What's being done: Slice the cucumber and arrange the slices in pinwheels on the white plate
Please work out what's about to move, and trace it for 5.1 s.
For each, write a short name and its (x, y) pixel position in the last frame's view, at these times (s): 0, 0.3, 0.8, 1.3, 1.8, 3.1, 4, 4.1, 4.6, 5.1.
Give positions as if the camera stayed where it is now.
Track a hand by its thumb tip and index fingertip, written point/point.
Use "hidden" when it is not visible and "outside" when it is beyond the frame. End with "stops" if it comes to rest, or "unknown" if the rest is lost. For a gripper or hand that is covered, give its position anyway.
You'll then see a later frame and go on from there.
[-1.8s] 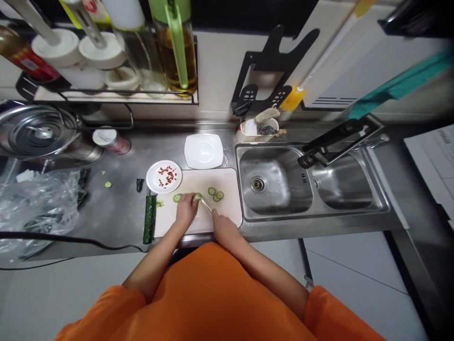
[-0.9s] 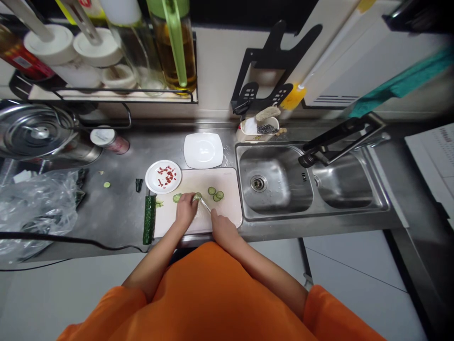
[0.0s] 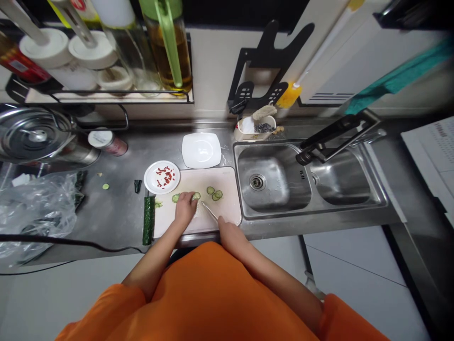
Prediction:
kitchen knife with black handle: (213, 214) (214, 215) (215, 215) (215, 215) (216, 216) (210, 207) (208, 206) (208, 206) (208, 206) (212, 212)
cucumber slice: (196, 196) (197, 197) (178, 197) stops
cucumber slice: (210, 190) (210, 190) (210, 190) (210, 190) (211, 190) (198, 195) stops
left hand: (195, 198)/(195, 193) (195, 197)/(196, 198) (173, 196)/(173, 197) (190, 194)/(190, 189) (207, 192)/(210, 187) (196, 198)/(196, 193) stops
right hand: (227, 231)/(220, 225) (228, 233)/(221, 225) (229, 232)/(222, 225) (228, 233)/(222, 225) (229, 232)/(222, 225) (222, 222)/(215, 216) (220, 220)/(214, 216) (219, 220)/(214, 216) (218, 220)/(212, 214) (227, 231)/(220, 224)

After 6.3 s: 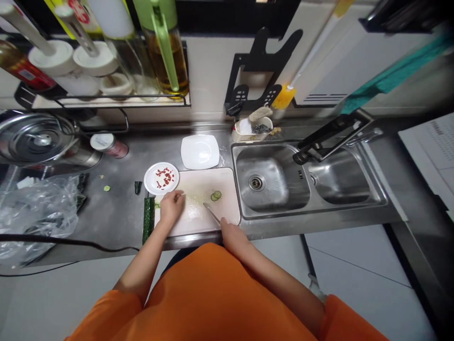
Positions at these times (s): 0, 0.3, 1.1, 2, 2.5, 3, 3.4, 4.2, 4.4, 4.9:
kitchen knife with black handle: (215, 216) (216, 217) (215, 216) (212, 209) (209, 207) (208, 207) (209, 209) (215, 214) stops
cucumber slice: (217, 194) (217, 195) (204, 195) (198, 196) (198, 196) (199, 196) (198, 197) (178, 197) stops
left hand: (183, 196)/(183, 193) (213, 195)/(214, 191) (202, 195)/(202, 194) (196, 200)/(197, 194) (196, 199)/(197, 194) (196, 199)/(197, 194) (197, 199)/(197, 195) (174, 197)/(174, 197) (172, 198)/(172, 198) (201, 193)/(201, 188)
right hand: (228, 233)/(222, 226) (228, 232)/(222, 228) (229, 234)/(222, 227) (225, 225)/(218, 215) (219, 220)/(214, 215) (218, 220)/(213, 216) (221, 224)/(215, 218) (226, 230)/(222, 223) stops

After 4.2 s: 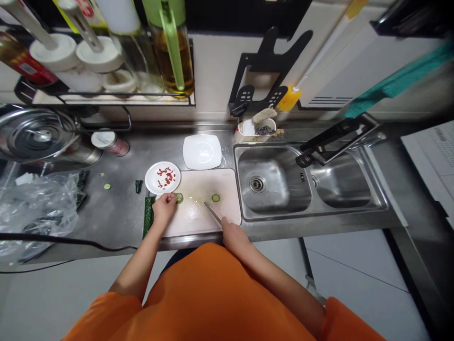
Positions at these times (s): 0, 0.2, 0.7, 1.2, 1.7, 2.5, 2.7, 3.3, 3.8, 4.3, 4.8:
kitchen knife with black handle: (216, 215) (216, 215) (215, 216) (216, 218) (215, 216) (212, 209) (210, 208) (210, 207) (210, 207) (215, 215) (216, 215)
cucumber slice: (216, 198) (216, 198) (216, 198) (216, 197) (202, 194) (200, 196) (200, 196) (201, 196) (201, 196) (201, 196) (180, 197)
left hand: (175, 197)/(175, 197) (173, 198)/(173, 198) (202, 193)/(203, 189) (215, 198)/(216, 196) (198, 193)/(200, 190) (198, 199)/(199, 194) (198, 198)/(198, 194) (198, 198)/(199, 194) (198, 198)/(199, 195) (198, 198)/(198, 196) (178, 197)/(177, 197)
right hand: (227, 232)/(223, 224) (229, 233)/(223, 224) (228, 233)/(223, 226) (229, 231)/(222, 227) (229, 233)/(223, 226) (223, 224)/(217, 218) (221, 222)/(215, 217) (220, 221)/(214, 217) (220, 221)/(213, 216) (228, 232)/(221, 226) (228, 234)/(223, 227)

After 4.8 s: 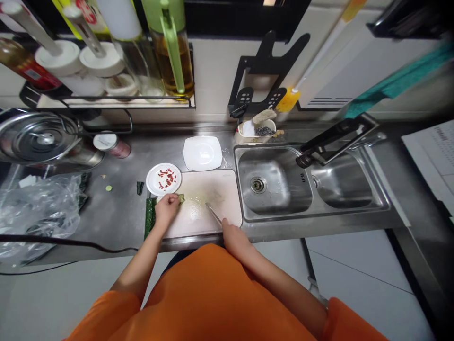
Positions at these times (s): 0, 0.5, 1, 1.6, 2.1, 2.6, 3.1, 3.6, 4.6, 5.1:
kitchen knife with black handle: (216, 216) (213, 219) (216, 219) (236, 199) stops
white square plate: (203, 152) (203, 152) (203, 152) (203, 152) (203, 152) (203, 152) (204, 153) (205, 153) (207, 190) (208, 197)
left hand: (179, 199)/(178, 198) (174, 200)/(174, 198) (190, 207)/(191, 202) (191, 211)/(193, 206) (192, 211)/(194, 207) (193, 211)/(195, 206) (188, 165)/(187, 161) (188, 162)/(189, 159) (188, 202)/(189, 197) (188, 209)/(189, 201)
right hand: (229, 235)/(224, 228) (230, 235)/(223, 228) (230, 233)/(223, 226) (236, 222)/(236, 204) (231, 218)/(232, 203) (234, 213)/(232, 204) (224, 162)/(224, 159) (226, 162)/(221, 155) (230, 197)/(225, 190) (231, 203)/(227, 201)

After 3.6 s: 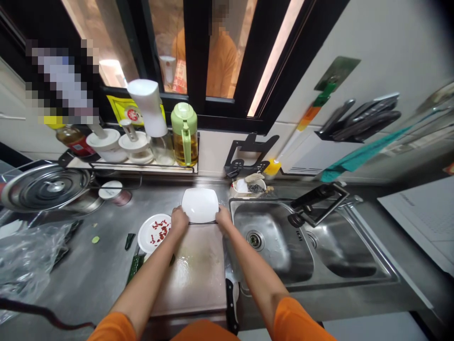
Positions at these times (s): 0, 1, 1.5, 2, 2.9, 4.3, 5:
white square plate: (200, 206) (199, 248) (199, 257) stops
left hand: (183, 213)/(184, 209) (176, 262)/(178, 254) (175, 272)/(177, 260) (171, 265)/(170, 258) (168, 256)/(170, 248) (167, 260)/(165, 257) (173, 262)/(171, 264)
right hand: (219, 215)/(215, 207) (223, 258)/(218, 248) (224, 265)/(220, 261) (223, 267)/(222, 256) (209, 265)/(206, 255) (204, 267)/(201, 268) (194, 263)/(190, 259)

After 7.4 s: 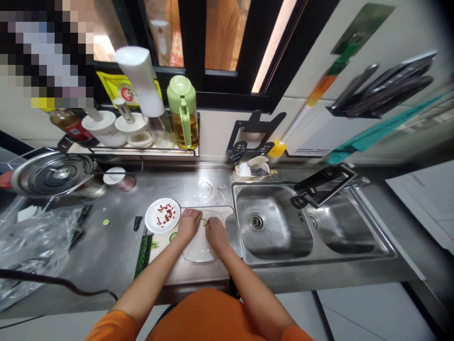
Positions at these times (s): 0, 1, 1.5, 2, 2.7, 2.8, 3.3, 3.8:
cucumber slice: (174, 237) (174, 237) (174, 237) (174, 237) (174, 239) (174, 239) (174, 239) (192, 240)
left hand: (200, 215)/(202, 214) (199, 226)/(206, 218) (200, 225)/(206, 218) (174, 230)/(176, 224) (173, 239)/(172, 237) (173, 239)/(172, 237) (174, 240)/(171, 242) (193, 238)/(189, 236)
right hand: (209, 224)/(208, 224) (210, 236)/(204, 225) (209, 235)/(204, 225) (211, 238)/(206, 229) (210, 244)/(205, 237) (209, 244)/(205, 237) (207, 244)/(203, 238) (196, 236)/(195, 235)

